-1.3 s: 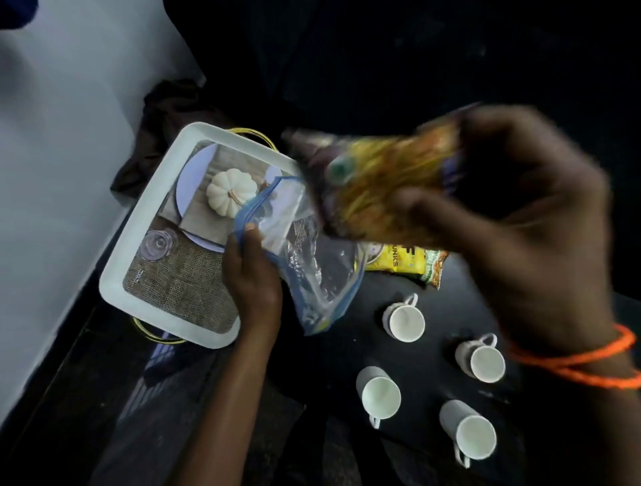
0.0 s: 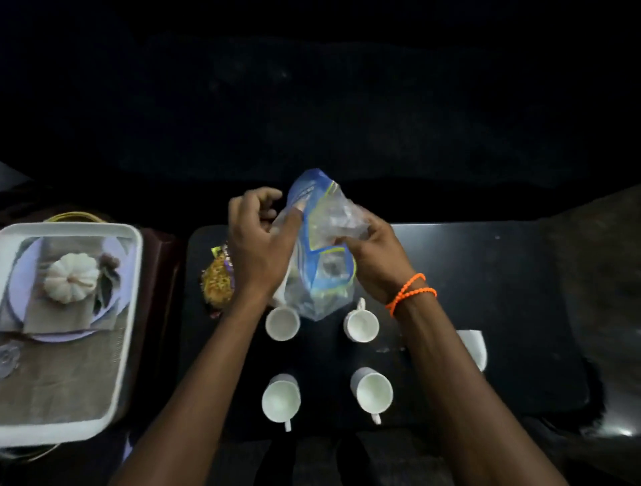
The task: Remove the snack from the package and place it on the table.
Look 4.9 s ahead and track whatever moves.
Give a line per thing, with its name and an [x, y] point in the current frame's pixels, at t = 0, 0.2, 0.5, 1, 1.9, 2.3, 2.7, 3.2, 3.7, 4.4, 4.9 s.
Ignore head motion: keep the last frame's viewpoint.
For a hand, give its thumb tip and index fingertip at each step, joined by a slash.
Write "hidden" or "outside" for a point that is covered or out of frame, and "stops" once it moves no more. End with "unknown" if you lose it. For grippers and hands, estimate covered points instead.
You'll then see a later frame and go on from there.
clear and blue zip bag: [320, 246] [366, 241] [445, 261] [617, 320] [619, 391] [581, 386] [581, 386] hidden hidden hidden hidden
yellow Zoff soya chunks packet: [250, 258] [250, 258] [250, 258] [250, 258] [250, 258] [250, 258] [250, 258] [250, 258] [249, 250] [364, 248] [374, 258]
left hand: [297, 204]/[284, 199] [377, 205]/[374, 205] [449, 242]/[456, 238] [632, 305]/outside outside [637, 369]/[639, 361] [575, 289]/[581, 282] [299, 222]/[304, 213] [218, 229]/[220, 222] [328, 227]/[329, 217] [372, 265]/[378, 238]
right hand: [326, 246]/[327, 209] [376, 241]/[377, 235] [483, 279]/[481, 252] [633, 342]/outside [627, 416]/outside [622, 401]/outside [568, 294]/[593, 278] [322, 243]/[325, 226] [248, 243]/[254, 244] [367, 260]/[370, 257] [385, 274]/[386, 244]

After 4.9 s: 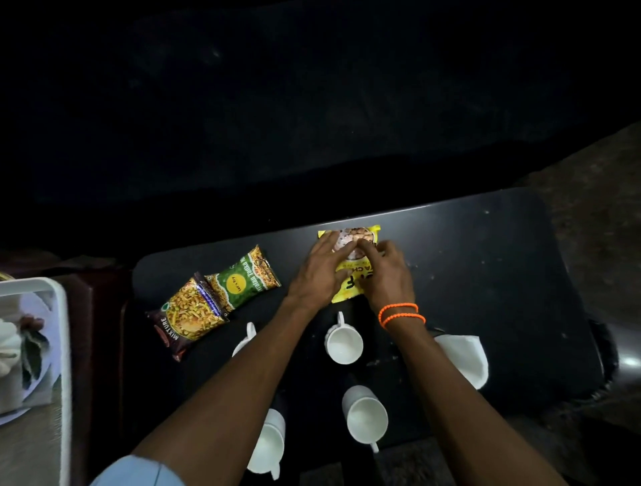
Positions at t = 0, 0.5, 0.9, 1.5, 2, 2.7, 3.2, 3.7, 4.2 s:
brown and orange mixture snack packet: [187, 315] [187, 315] [187, 315] [187, 315] [187, 315] [186, 313] [194, 280] [201, 281] [205, 282]
green snack packet: [241, 280] [241, 280] [242, 275] [271, 265] [284, 268] [275, 263] [278, 270] [277, 273] [284, 272]
left hand: [349, 269]/[352, 237] [351, 264]/[351, 233] [228, 283]/[217, 279] [270, 279]/[266, 255] [283, 287]/[280, 251] [159, 331]/[187, 291] [208, 302]/[189, 261] [217, 304]/[205, 257] [224, 294]/[209, 258]
right hand: [365, 279]/[361, 244] [369, 276]/[373, 234] [260, 294]/[240, 261] [282, 293]/[282, 254] [295, 285]/[295, 251] [263, 275]/[253, 256] [222, 286]/[213, 269] [282, 271]/[278, 249] [349, 264]/[347, 247]

